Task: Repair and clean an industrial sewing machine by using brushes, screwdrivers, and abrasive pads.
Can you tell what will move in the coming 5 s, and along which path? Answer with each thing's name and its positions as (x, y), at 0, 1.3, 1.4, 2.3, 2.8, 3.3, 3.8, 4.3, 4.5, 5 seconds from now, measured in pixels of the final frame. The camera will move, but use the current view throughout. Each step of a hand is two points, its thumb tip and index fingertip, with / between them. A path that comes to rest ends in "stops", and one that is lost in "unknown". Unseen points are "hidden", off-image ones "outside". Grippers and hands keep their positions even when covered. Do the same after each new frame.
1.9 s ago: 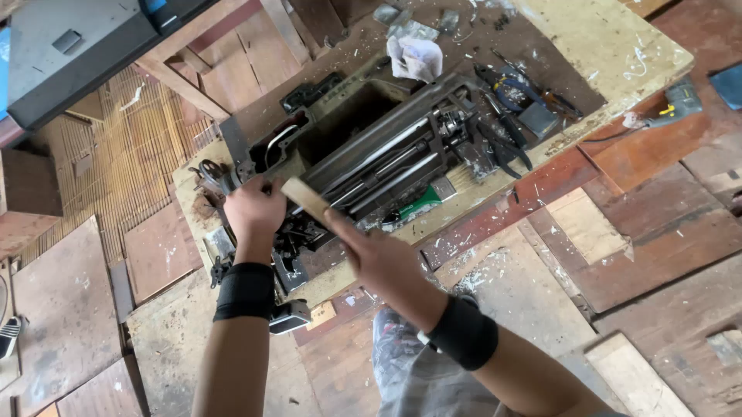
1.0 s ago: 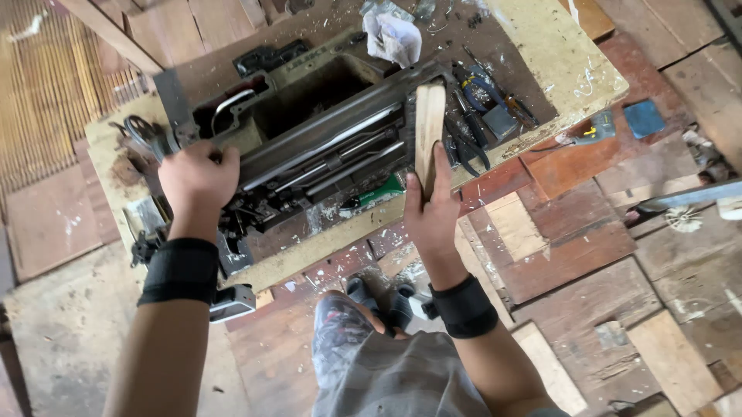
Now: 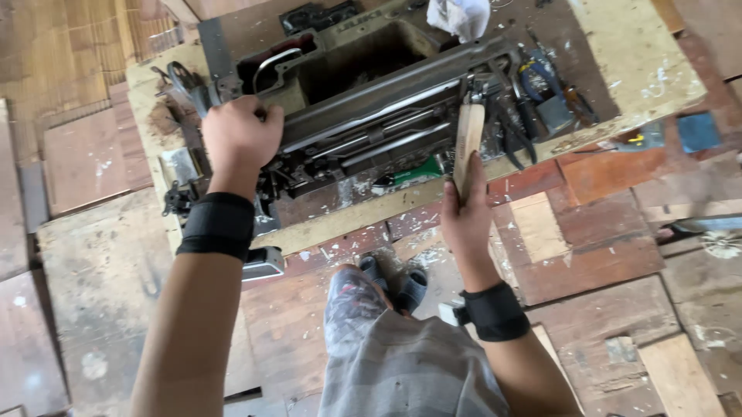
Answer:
wooden-handled wire brush: (467, 156) (375, 218) (356, 235) (298, 220) stops
green-handled paintbrush: (424, 171) (424, 171) (424, 171) (424, 171) (433, 176) (220, 206) (226, 202) (221, 213) (207, 233) (298, 201)
industrial sewing machine head: (359, 102) (355, 100) (348, 94) (356, 95) (336, 98) (350, 96) (316, 90) (295, 91) (280, 85) (316, 81)
left hand: (276, 108)/(261, 116) (286, 94)/(261, 113) (292, 102)/(267, 113) (298, 112)/(288, 101) (295, 115)/(284, 107) (283, 109)/(269, 112) (239, 98)/(249, 106) (261, 96)/(265, 87) (252, 80)/(260, 59) (290, 95)/(275, 92)
right hand: (450, 185)/(480, 154) (371, 240)/(388, 230) (360, 256)/(377, 241) (381, 212)/(378, 194) (424, 186)/(433, 173) (226, 224)/(206, 194) (221, 225)/(218, 205) (213, 228)/(214, 218) (199, 247)/(200, 234) (297, 201)/(302, 198)

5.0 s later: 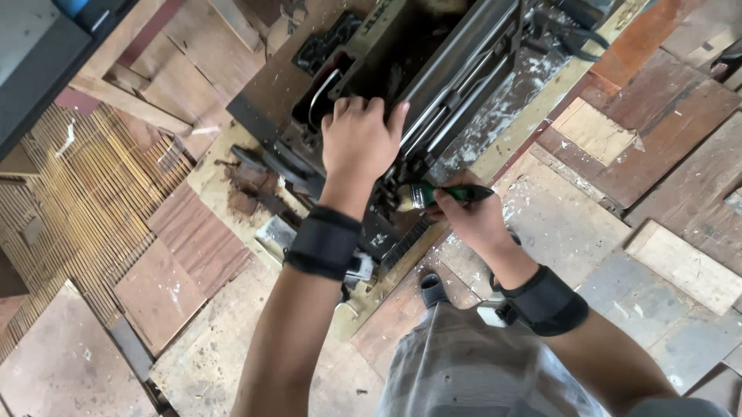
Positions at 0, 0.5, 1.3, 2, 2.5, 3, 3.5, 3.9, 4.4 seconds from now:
green-handled paintbrush: (438, 195) (502, 137) (522, 105) (495, 124) (544, 90) (515, 118) (511, 118) (496, 155) (490, 137)
industrial sewing machine head: (417, 81) (420, 80) (428, 82) (432, 83) (429, 85) (429, 88) (430, 82) (433, 79) (431, 89)
left hand: (403, 105)/(377, 114) (394, 108)/(368, 122) (388, 110)/(371, 132) (385, 113)/(375, 131) (384, 114)/(373, 130) (381, 119)/(371, 134) (386, 116)/(375, 132) (384, 114)/(375, 130) (383, 120)/(368, 139)
right hand: (439, 194)/(442, 190) (503, 138)/(504, 134) (529, 100)/(534, 98) (501, 120)/(501, 118) (545, 89)/(556, 81) (528, 113)/(527, 112) (525, 116)/(524, 111) (506, 152)/(508, 144) (496, 153)/(490, 138)

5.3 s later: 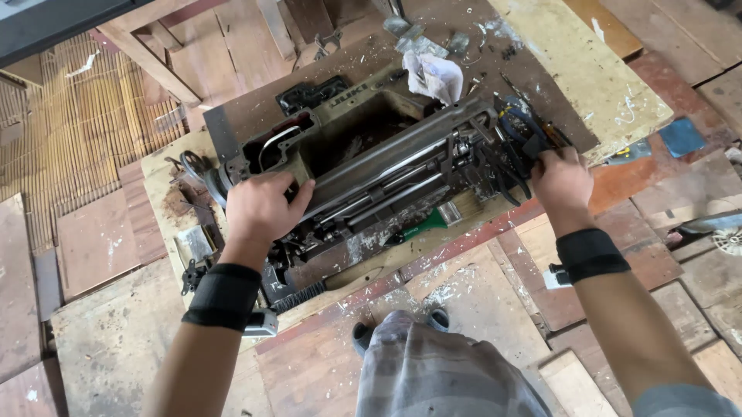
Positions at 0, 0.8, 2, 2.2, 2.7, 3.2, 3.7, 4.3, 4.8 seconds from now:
dark gray abrasive pad: (538, 147) (408, 201) (422, 159) (417, 156) (416, 156) (444, 147) (429, 152) (425, 151) (418, 154)
industrial sewing machine head: (359, 168) (362, 150) (369, 139) (370, 137) (379, 140) (386, 139) (381, 141) stops
left hand: (310, 181)/(287, 194) (338, 196)/(320, 147) (344, 186)/(319, 160) (349, 185)/(323, 161) (355, 187)/(330, 161) (353, 188)/(328, 164) (350, 189)/(324, 168) stops
right hand: (537, 164)/(544, 159) (426, 213)/(413, 192) (425, 147)/(419, 151) (416, 145)/(412, 153) (411, 152)/(411, 153) (440, 138)/(435, 144) (424, 146)/(424, 155) (421, 144)/(419, 152) (412, 148)/(416, 152)

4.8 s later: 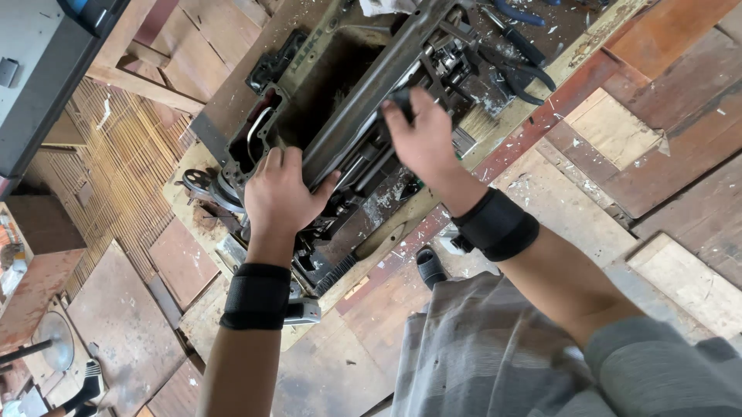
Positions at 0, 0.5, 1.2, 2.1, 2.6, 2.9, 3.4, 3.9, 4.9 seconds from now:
dark gray abrasive pad: (398, 107) (387, 117) (371, 130) (311, 189) (309, 200) (309, 200) (313, 199) (314, 193) (309, 198)
industrial sewing machine head: (345, 110) (345, 113) (326, 134) (310, 135) (304, 135) (301, 133) (300, 130) (305, 131) (306, 134)
left hand: (337, 172)/(298, 166) (336, 173)/(299, 168) (279, 177)/(264, 166) (284, 173)/(275, 175) (286, 172)/(277, 173) stops
right hand: (387, 104)/(395, 105) (376, 118)/(386, 115) (360, 124)/(375, 133) (298, 194)/(315, 187) (297, 200)/(311, 197) (298, 200)/(317, 201) (301, 201)/(316, 201) (300, 197)/(315, 194) (303, 206)/(317, 202)

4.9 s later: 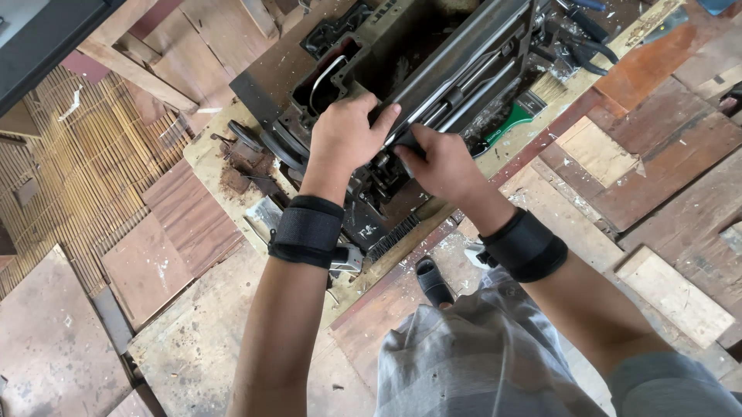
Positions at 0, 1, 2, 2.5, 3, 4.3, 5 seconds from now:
dark gray abrasive pad: (407, 141) (399, 145) (398, 146) (404, 150) (394, 147) (410, 138) (457, 106)
industrial sewing machine head: (423, 75) (426, 77) (418, 79) (417, 79) (420, 81) (426, 81) (440, 76)
right hand: (399, 149)/(413, 147) (397, 149)/(404, 148) (399, 150)/(402, 146) (402, 153)/(410, 148) (393, 149)/(401, 148) (407, 135)/(415, 138) (453, 95)/(450, 96)

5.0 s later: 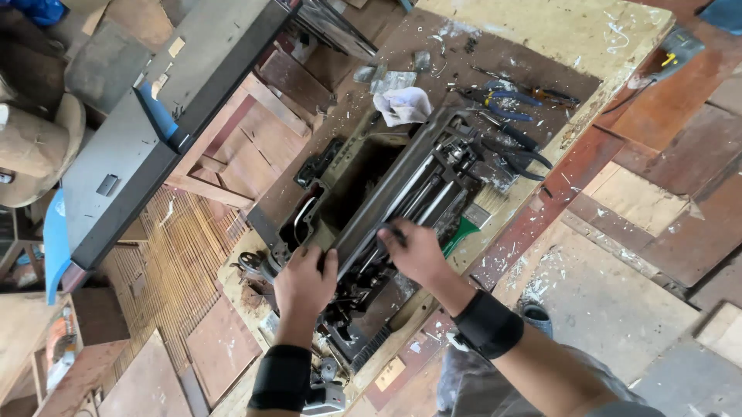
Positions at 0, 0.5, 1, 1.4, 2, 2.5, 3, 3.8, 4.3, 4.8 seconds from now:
dark gray abrasive pad: (394, 234) (434, 190) (407, 217) (405, 219) (430, 195) (423, 206) (416, 205) (385, 248) (418, 238) (414, 232)
left hand: (332, 252)/(321, 257) (332, 251)/(319, 266) (332, 254)/(318, 267) (327, 257)/(313, 270) (325, 261)/(311, 277) (325, 263)/(312, 279) stops
right hand: (385, 229)/(391, 222) (429, 188)/(428, 191) (414, 214)/(410, 207) (410, 219)/(402, 215) (433, 193)/(429, 198) (427, 202)/(427, 208) (414, 209)/(411, 212) (388, 244)/(392, 243) (416, 241)/(416, 239) (414, 231)/(418, 231)

